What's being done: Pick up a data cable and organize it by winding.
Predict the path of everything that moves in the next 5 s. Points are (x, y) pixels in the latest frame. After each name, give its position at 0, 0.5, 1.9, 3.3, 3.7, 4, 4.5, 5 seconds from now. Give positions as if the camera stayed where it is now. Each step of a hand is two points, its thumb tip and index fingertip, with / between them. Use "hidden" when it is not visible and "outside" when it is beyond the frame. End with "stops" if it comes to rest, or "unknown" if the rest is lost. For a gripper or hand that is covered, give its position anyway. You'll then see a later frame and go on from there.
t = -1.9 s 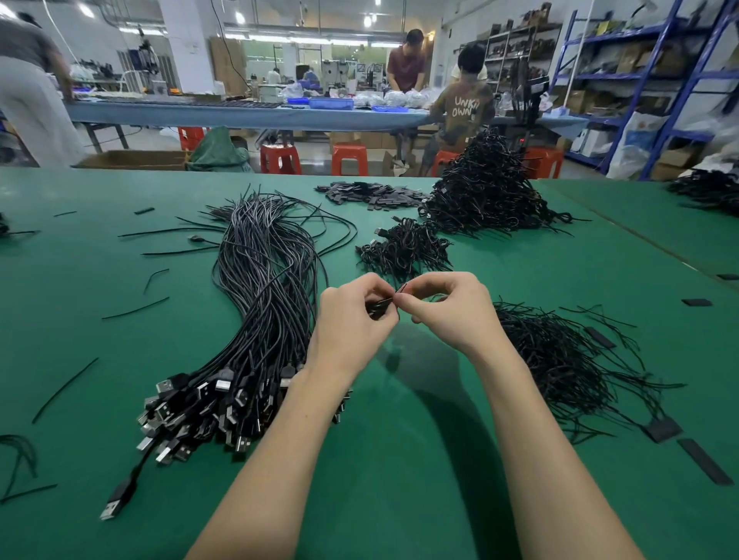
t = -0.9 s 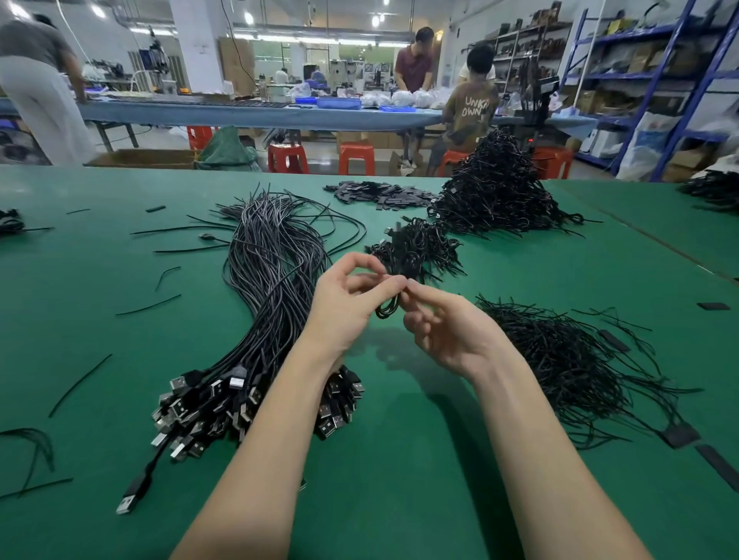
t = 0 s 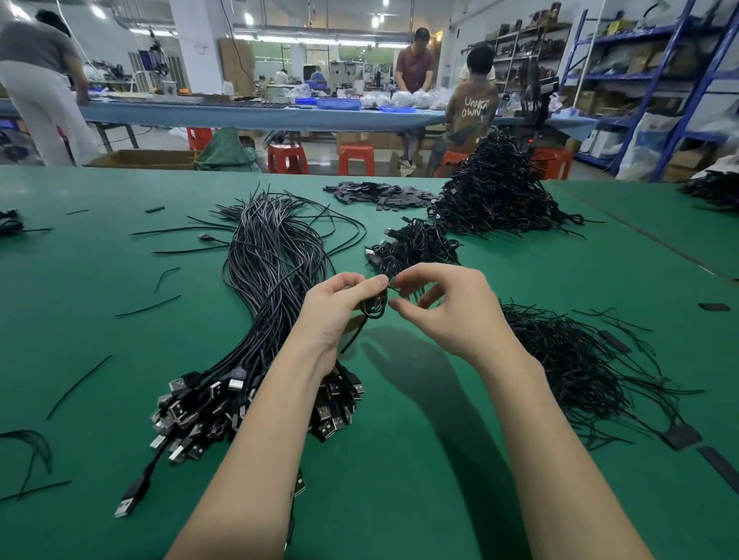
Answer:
black USB cable: (374, 300) (390, 300) (370, 304) (396, 256) hidden hidden hidden hidden
black USB cable: hidden hidden hidden hidden hidden (347, 382) (422, 296) (407, 315)
left hand: (389, 281)/(370, 290) (401, 286)/(381, 288) (381, 284)/(363, 294) (400, 256)/(392, 252) (385, 285)/(392, 303) (378, 283)/(386, 305) (426, 307)/(410, 345) (341, 241)/(352, 265)
right hand: (391, 301)/(394, 288) (406, 288)/(404, 297) (386, 308)/(390, 294) (410, 310)/(404, 315) (387, 327)/(385, 339) (346, 381)/(355, 376) (422, 300)/(416, 296) (406, 273)/(380, 288)

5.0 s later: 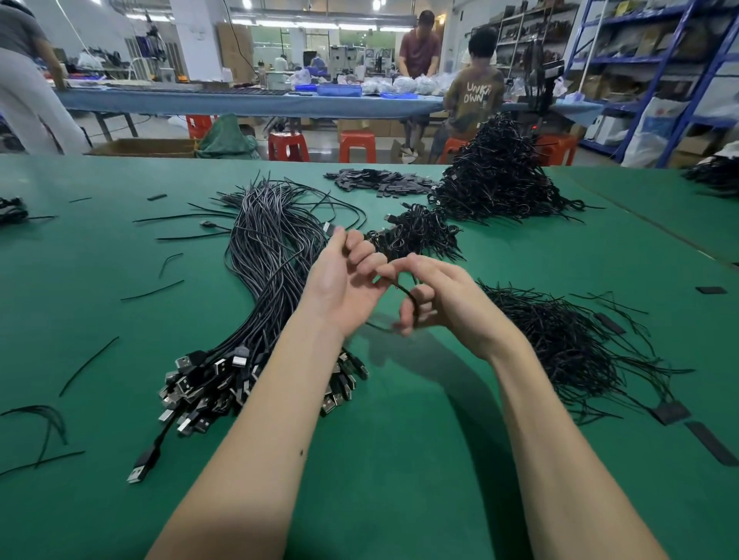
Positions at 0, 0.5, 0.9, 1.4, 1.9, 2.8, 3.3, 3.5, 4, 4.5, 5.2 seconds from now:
black USB cable: (406, 296) (413, 302) (398, 288) (404, 306) (391, 268) (387, 272) (378, 271) (400, 282) (415, 271) (416, 266) (402, 280)
left hand: (341, 225)/(352, 247) (379, 228)/(370, 249) (378, 233)/(420, 235) (428, 280)/(450, 321) (373, 233)/(406, 240) (383, 243)/(418, 256) (369, 226)/(378, 247) (394, 232)/(393, 261) (405, 251)/(411, 270) (404, 273)/(410, 270) (395, 274)/(400, 276)
right hand: (405, 255)/(380, 270) (428, 294)/(432, 296) (408, 293)/(394, 284) (432, 264)/(435, 268) (398, 280)/(399, 284) (418, 267)/(413, 260) (399, 288)/(399, 284) (406, 262)/(406, 260) (420, 252)/(414, 251) (405, 249)/(415, 253) (464, 300)/(456, 298)

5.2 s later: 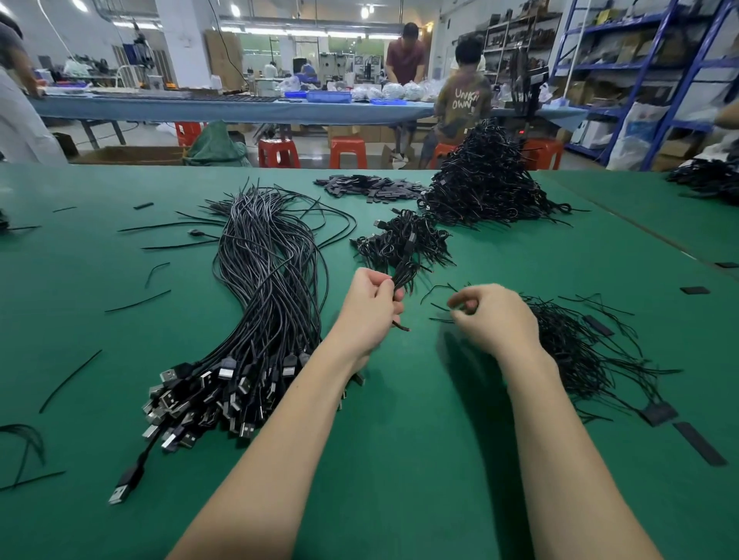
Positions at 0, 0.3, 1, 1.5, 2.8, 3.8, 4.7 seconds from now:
black USB cable: (393, 286) (397, 288) (397, 289) (388, 283) (391, 287) (386, 296) (409, 279)
black twist tie: hidden (449, 313) (397, 279) (400, 287) (404, 281) (398, 281) (407, 282)
left hand: (385, 281)/(390, 283) (388, 280)/(392, 283) (389, 267)/(389, 282) (379, 267)/(380, 279) (402, 286)/(399, 280) (397, 277)/(393, 281) (396, 283)/(397, 275)
right hand: (455, 306)/(447, 303) (461, 314)/(454, 317) (397, 278)/(393, 281) (406, 291)/(408, 283) (409, 282)/(420, 280) (401, 284)/(405, 281) (406, 287)/(406, 282)

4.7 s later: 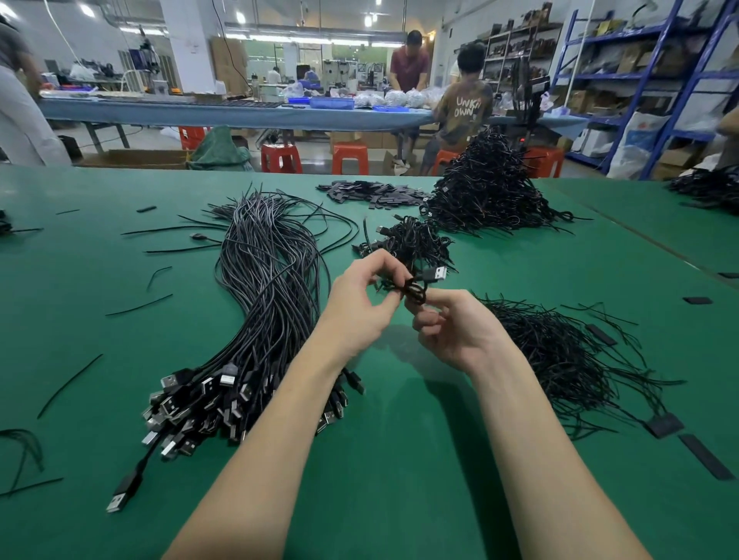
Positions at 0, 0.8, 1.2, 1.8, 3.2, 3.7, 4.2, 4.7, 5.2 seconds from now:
black USB cable: (412, 288) (399, 289) (387, 292) (388, 298) (389, 298) (392, 292) (383, 229) hidden hidden
black twist tie: (410, 290) (403, 289) (394, 289) (396, 292) (397, 297) hidden hidden hidden hidden
left hand: (399, 291)/(400, 284) (399, 292)/(407, 272) (392, 291)/(396, 279) (395, 292)/(398, 279) (392, 298)/(395, 282) (394, 293)/(394, 277) (385, 221)/(380, 217) (386, 237)/(385, 237) (379, 280)/(391, 302)
right hand: (408, 295)/(409, 290) (405, 294)/(407, 295) (398, 300)/(405, 269) (399, 301)/(401, 295) (396, 303)/(398, 307) (406, 294)/(397, 307) (410, 313)/(408, 333) (411, 317)/(409, 335) (406, 322)/(406, 337)

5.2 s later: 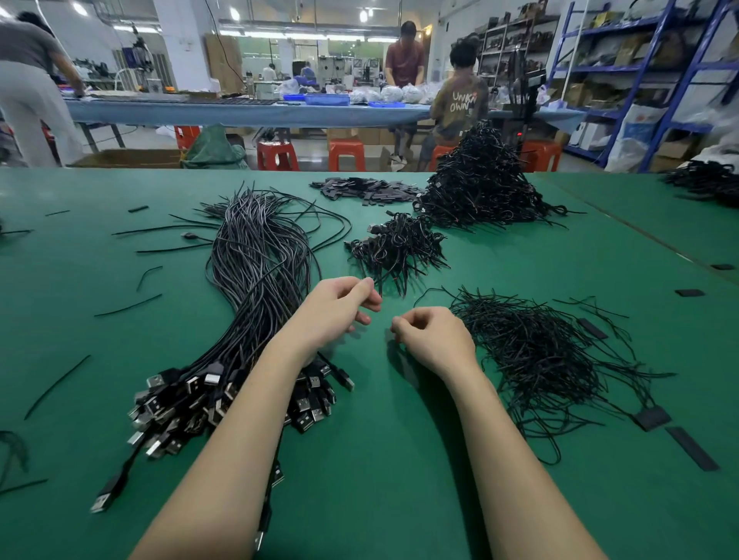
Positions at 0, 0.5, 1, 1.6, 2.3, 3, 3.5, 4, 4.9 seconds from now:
black USB cable: hidden (340, 377) (411, 298) (373, 294) (387, 304) (365, 297) (398, 290) (350, 283) (372, 287)
left hand: (368, 276)/(380, 299) (362, 277)/(373, 299) (404, 289)/(398, 340) (342, 245)/(344, 259) (344, 236)/(319, 270) (333, 234)/(378, 231) (384, 265)/(400, 294) (337, 230)/(384, 236) (367, 255)/(404, 273)
right hand: (396, 318)/(396, 334) (336, 374)/(349, 367) (414, 287)/(408, 304) (390, 263)/(378, 335) (414, 310)/(410, 301) (385, 345)/(390, 353) (398, 270)/(393, 261) (384, 350)/(380, 339) (376, 324)/(366, 317)

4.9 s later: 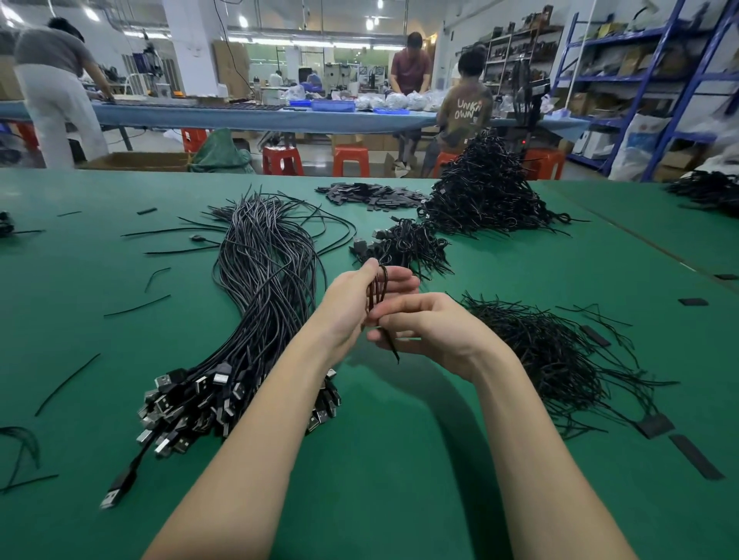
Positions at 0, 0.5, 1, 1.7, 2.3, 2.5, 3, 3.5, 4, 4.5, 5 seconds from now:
black USB cable: (378, 291) (392, 301) (404, 292) (405, 295) (414, 299) (397, 305) (391, 300) (390, 294) (378, 295) (422, 338) (398, 308)
black twist tie: hidden hidden hidden hidden hidden hidden (435, 314) (389, 287) (388, 296) (418, 313) (407, 294)
left hand: (372, 259)/(408, 278) (414, 287)/(419, 304) (403, 268)/(409, 294) (411, 293)/(421, 311) (411, 290)/(408, 295) (395, 298)/(393, 298) (387, 295)/(386, 295) (384, 289)/(383, 295) (371, 284)/(372, 292) (415, 326)/(403, 333) (407, 299)/(399, 304)
right hand: (381, 328)/(371, 321) (418, 318)/(405, 305) (418, 274)/(415, 278) (416, 275)/(405, 263) (422, 265)/(424, 284) (451, 277)/(441, 294) (443, 312)/(439, 315) (396, 291)/(391, 289) (395, 302)/(392, 292) (431, 331)/(421, 302) (414, 298)/(411, 284)

